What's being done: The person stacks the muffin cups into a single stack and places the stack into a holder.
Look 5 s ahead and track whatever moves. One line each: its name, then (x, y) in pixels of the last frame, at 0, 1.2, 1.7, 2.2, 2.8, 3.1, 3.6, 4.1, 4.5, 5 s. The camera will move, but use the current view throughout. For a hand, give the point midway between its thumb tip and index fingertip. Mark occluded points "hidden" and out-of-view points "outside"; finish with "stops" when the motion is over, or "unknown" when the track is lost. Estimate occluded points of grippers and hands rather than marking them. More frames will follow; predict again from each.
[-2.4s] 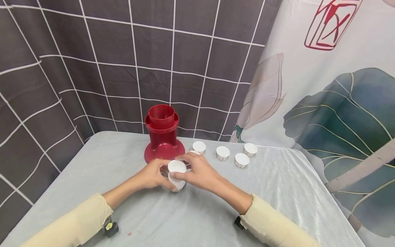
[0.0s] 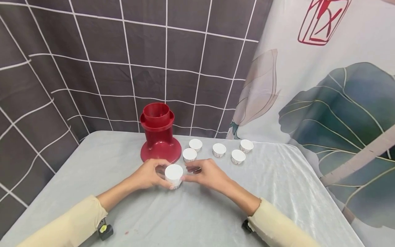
white paper muffin cup: (246, 145) (246, 145) (246, 145) (246, 145) (246, 145) (246, 145) (245, 145) (243, 143) (240, 140) (228, 140)
right hand: (185, 174) (223, 154) (234, 145) (243, 141) (248, 140) (247, 140) (247, 143) (246, 140) (242, 137) (230, 138)

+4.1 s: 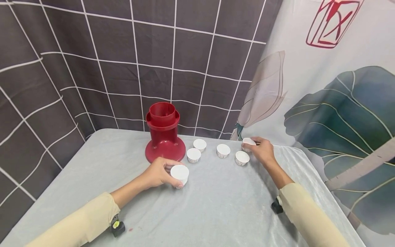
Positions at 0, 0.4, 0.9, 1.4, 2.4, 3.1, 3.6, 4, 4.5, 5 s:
white paper muffin cup: (249, 144) (245, 141) (234, 141) (220, 147) (196, 157) (181, 168) (180, 171) stops
right hand: (250, 141) (246, 138) (234, 139) (219, 146) (193, 157) (179, 167) (180, 170) (181, 173) stops

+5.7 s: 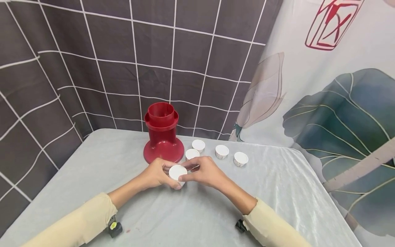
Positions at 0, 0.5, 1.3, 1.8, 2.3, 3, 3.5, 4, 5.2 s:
white paper muffin cup: (192, 154) (192, 154) (192, 154) (191, 156) (191, 159) (193, 156) (191, 158) (187, 161) (179, 171)
right hand: (181, 174) (192, 165) (196, 160) (192, 158) (192, 158) (193, 156) (191, 158) (186, 162) (178, 172)

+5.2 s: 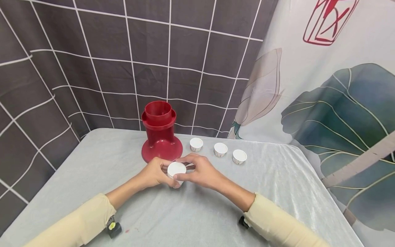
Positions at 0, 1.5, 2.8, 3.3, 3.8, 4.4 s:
right hand: (177, 171) (178, 176) (189, 169) (203, 158) (221, 148) (233, 145)

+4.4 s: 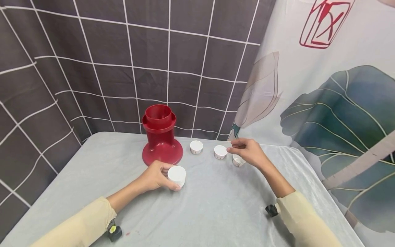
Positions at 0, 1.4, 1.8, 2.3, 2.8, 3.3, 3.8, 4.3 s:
white paper muffin cup: (238, 161) (237, 154) (236, 148) (228, 147) (214, 151) (205, 153) (198, 153) (190, 154)
right hand: (232, 147) (237, 152) (235, 145) (228, 147) (214, 150) (204, 153) (197, 153) (188, 154)

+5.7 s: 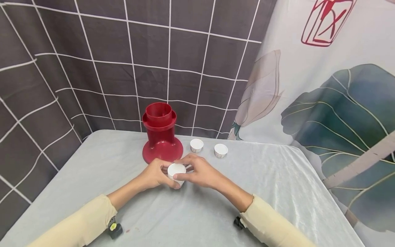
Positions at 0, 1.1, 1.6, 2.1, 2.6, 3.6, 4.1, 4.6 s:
right hand: (176, 172) (176, 175) (176, 174) (181, 173) (190, 165) (204, 159) (214, 152) (222, 147)

